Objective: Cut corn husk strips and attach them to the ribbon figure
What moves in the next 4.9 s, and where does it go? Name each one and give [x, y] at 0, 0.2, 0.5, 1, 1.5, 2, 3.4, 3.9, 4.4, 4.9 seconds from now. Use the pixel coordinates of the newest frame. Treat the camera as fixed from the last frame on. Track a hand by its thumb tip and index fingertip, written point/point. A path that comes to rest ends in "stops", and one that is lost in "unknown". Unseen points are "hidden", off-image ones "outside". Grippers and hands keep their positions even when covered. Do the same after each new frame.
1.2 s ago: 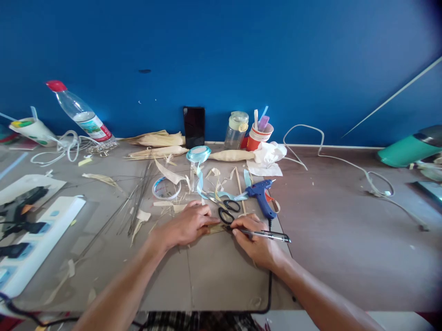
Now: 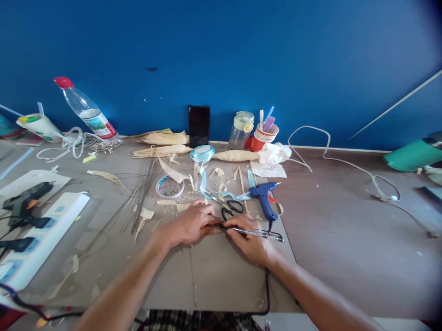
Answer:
clear and black pen: [254, 233] [254, 232] [253, 232] [257, 231] [264, 232] [268, 229] [270, 227] stops
right hand: [230, 229]/[224, 229] [229, 229]/[224, 228] [230, 228]/[224, 228] [233, 229]/[227, 228] [239, 228]/[233, 229] [242, 228]/[236, 227] stops

